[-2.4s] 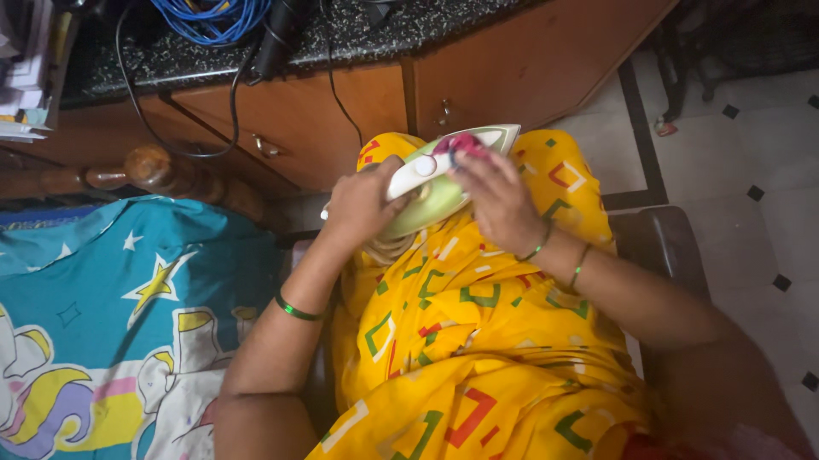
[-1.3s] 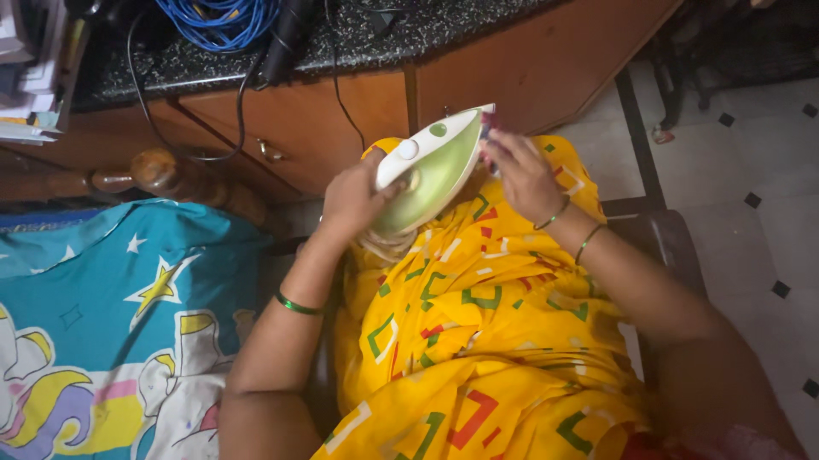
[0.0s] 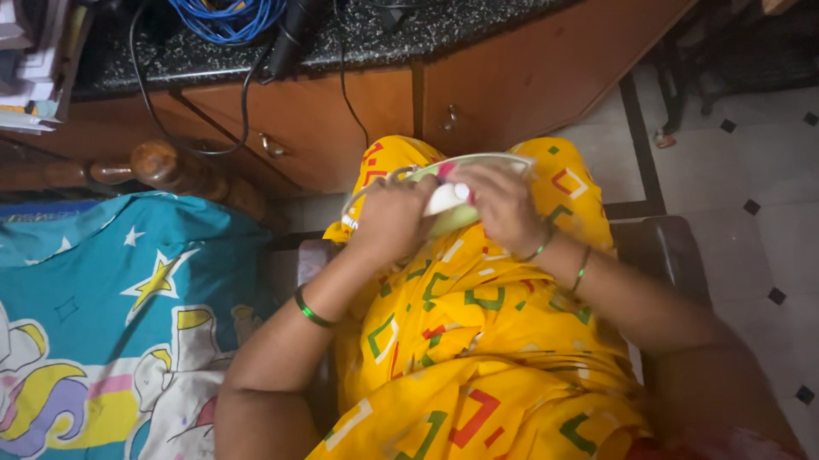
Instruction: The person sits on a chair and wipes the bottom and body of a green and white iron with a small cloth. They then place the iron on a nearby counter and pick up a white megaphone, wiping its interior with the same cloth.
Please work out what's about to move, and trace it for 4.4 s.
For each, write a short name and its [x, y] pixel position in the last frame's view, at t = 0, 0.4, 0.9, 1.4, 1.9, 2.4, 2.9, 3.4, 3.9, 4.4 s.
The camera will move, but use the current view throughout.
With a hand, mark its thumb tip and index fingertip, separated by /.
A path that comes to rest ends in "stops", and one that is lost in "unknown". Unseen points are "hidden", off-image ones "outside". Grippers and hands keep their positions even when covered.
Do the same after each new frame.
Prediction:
green and white iron: [442, 198] [446, 205] [448, 212] [438, 210] [460, 189] [455, 192] [467, 193] [488, 194] [520, 176] [507, 172]
small pink and blue cloth: [450, 172] [467, 190] [476, 220] [522, 204] [515, 213] [546, 180] [580, 142] [618, 99] [480, 190] [473, 192]
left hand: [434, 215]/[425, 192] [440, 220]/[443, 196] [411, 184]/[401, 154] [356, 151]/[407, 146] [376, 174]/[416, 163] [417, 245]/[407, 148] [460, 237]/[410, 155] [475, 244]/[437, 157] [494, 232]/[477, 170] [489, 232]/[469, 166]
right hand: [482, 192]/[457, 173] [481, 196]/[464, 185] [465, 235]/[465, 210] [483, 224]/[485, 203] [497, 203]/[493, 168] [481, 196]/[496, 155] [493, 194]/[514, 146] [629, 125]/[619, 76] [489, 244]/[466, 180] [487, 229]/[469, 201]

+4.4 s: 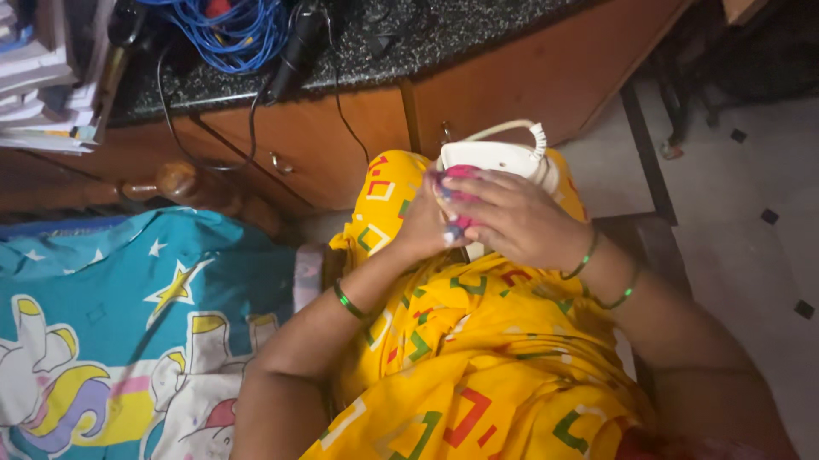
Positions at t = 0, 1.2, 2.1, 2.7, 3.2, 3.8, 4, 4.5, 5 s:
green and white iron: [496, 179] [456, 174] [452, 179] [434, 164] [394, 143] [389, 144] [412, 166] [473, 234] [475, 236]
small pink and blue cloth: [459, 198] [452, 243] [501, 178] [518, 169] [488, 196] [505, 190] [525, 162] [543, 139] [512, 184]
left hand: [481, 237]/[461, 174] [437, 191]/[417, 162] [433, 188]/[415, 163] [405, 176]/[392, 156] [347, 159]/[368, 142] [322, 157]/[360, 134] [344, 166]/[396, 144] [417, 196]/[466, 200] [422, 198]/[467, 204]
right hand: [473, 233]/[455, 206] [472, 255]/[466, 256] [502, 186]/[506, 156] [518, 166]/[518, 153] [483, 198]/[475, 172] [500, 196]/[495, 176] [538, 150]/[516, 149] [552, 124]/[544, 114] [525, 186]/[508, 182]

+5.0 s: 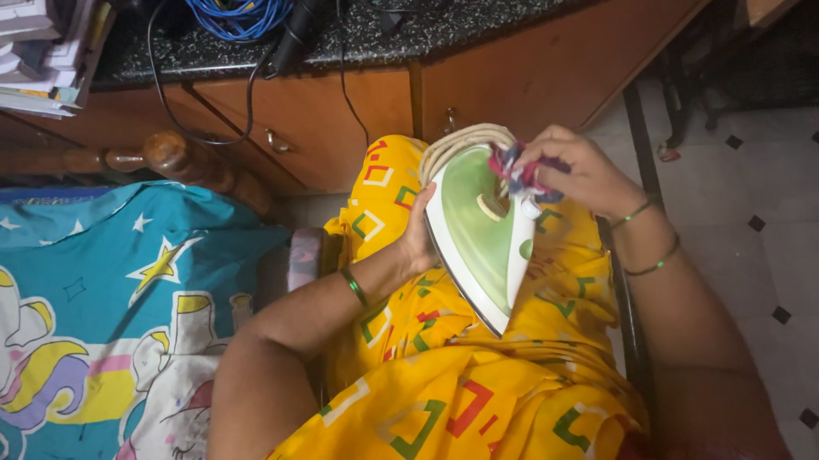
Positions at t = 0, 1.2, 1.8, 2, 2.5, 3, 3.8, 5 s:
green and white iron: [480, 225] [479, 206] [479, 224] [479, 232] [473, 216] [470, 209] [435, 195] [440, 194]
small pink and blue cloth: [525, 174] [485, 300] [538, 154] [538, 142] [489, 179] [549, 192] [708, 41] hidden
wooden-framed cabinet door: [772, 10] [772, 10] [772, 10] [772, 10] [772, 10] [772, 10] outside hidden
left hand: [429, 183]/[473, 193] [432, 179]/[479, 191] [427, 184]/[475, 192] [420, 189]/[473, 194] [409, 181]/[463, 180] [407, 173]/[457, 173] [374, 164]/[420, 159] [381, 163]/[429, 160]
right hand: [538, 177]/[521, 172] [512, 313]/[494, 305] [557, 161]/[543, 154] [535, 155]/[536, 145] [528, 162]/[499, 147] [532, 146]/[529, 142] outside [531, 238]/[521, 225]

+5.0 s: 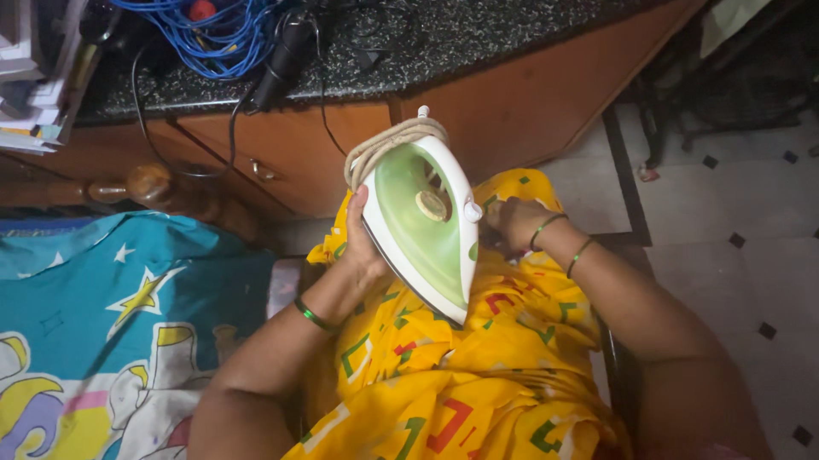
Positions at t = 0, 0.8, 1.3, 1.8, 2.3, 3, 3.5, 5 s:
green and white iron: [417, 215] [415, 201] [448, 227] [446, 229] [438, 230] [402, 262] [398, 255] [433, 257]
small pink and blue cloth: hidden [481, 193] [537, 163] [433, 215] [443, 202] [402, 250] [419, 253] [538, 181]
left hand: [360, 187]/[406, 183] [382, 215]/[366, 152] [418, 262]/[412, 173] [418, 275]/[421, 181] [411, 275]/[411, 178] [384, 236]/[417, 195] [387, 218]/[416, 189] [398, 230]/[422, 196]
right hand: [507, 254]/[498, 243] [481, 172]/[476, 165] [545, 155]/[541, 140] [436, 279]/[411, 229] [445, 258]/[429, 204] [404, 316]/[379, 281] [417, 302]/[411, 276] [494, 184]/[520, 164]

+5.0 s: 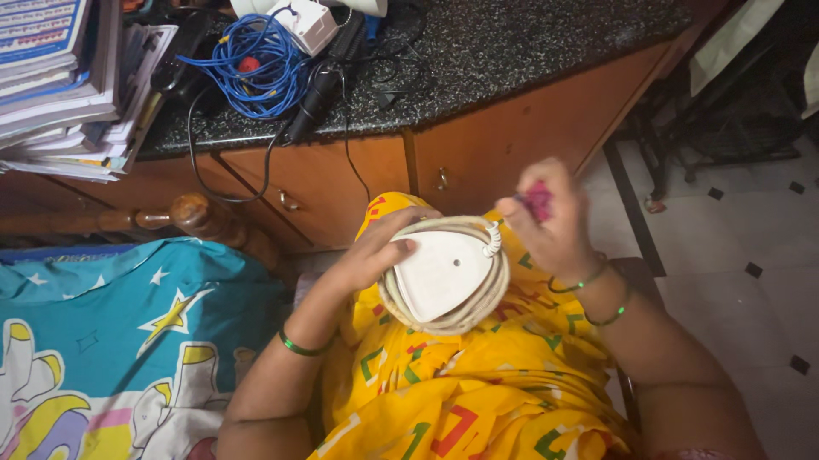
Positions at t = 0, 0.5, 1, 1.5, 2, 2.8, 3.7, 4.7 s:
green and white iron: [443, 273] [438, 275] [436, 272] [439, 279] [430, 267] [426, 263] [442, 236] [442, 231]
small pink and blue cloth: [536, 202] [484, 222] [498, 231] [458, 233] [510, 187] [484, 223] [484, 196] [472, 192]
left hand: [410, 248]/[432, 218] [405, 248]/[427, 218] [401, 243]/[425, 216] [409, 249]/[430, 219] [395, 239]/[420, 215] [388, 238]/[387, 219] [437, 304]/[422, 205] [424, 281]/[421, 221]
right hand: [496, 205]/[520, 188] [461, 226]/[466, 210] [492, 194]/[490, 199] [455, 240]/[447, 231] [507, 184]/[503, 179] [458, 246]/[445, 213] [471, 206]/[464, 194] [497, 193]/[463, 193]

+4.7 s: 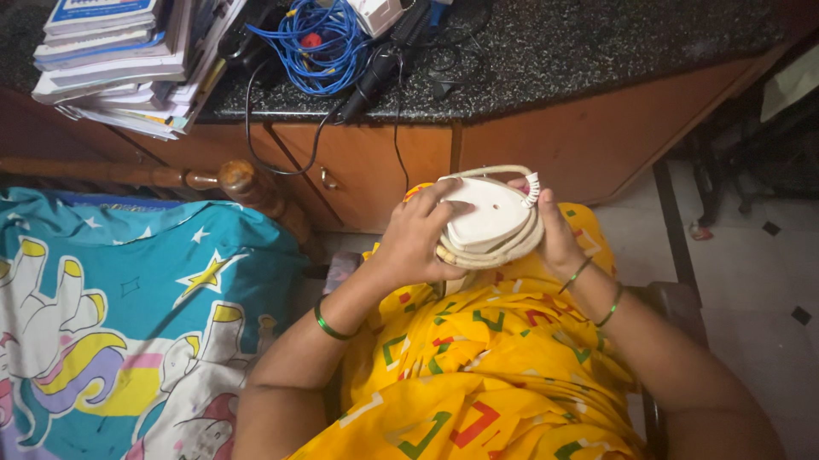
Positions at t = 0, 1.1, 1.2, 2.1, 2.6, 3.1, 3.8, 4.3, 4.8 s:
green and white iron: [486, 222] [444, 212] [443, 212] [467, 288] [473, 275] [464, 255] [478, 232] [490, 247] [452, 264]
small pink and blue cloth: [521, 188] [511, 237] [518, 228] [472, 239] [491, 234] [513, 226] [543, 215] [530, 222] [472, 278]
left hand: [462, 268]/[469, 208] [412, 207]/[396, 170] [401, 196]/[389, 164] [429, 221]/[479, 219] [434, 221]/[474, 231] [413, 207]/[447, 207] [425, 211]/[431, 190] [439, 222]/[438, 194] [445, 271]/[458, 239]
right hand: [547, 191]/[510, 188] [502, 219]/[486, 210] [514, 213]/[491, 199] [484, 262]/[476, 236] [502, 256]/[498, 236] [523, 254]/[502, 240] [517, 225]/[525, 187] [507, 245]/[507, 201] [468, 292]/[449, 251]

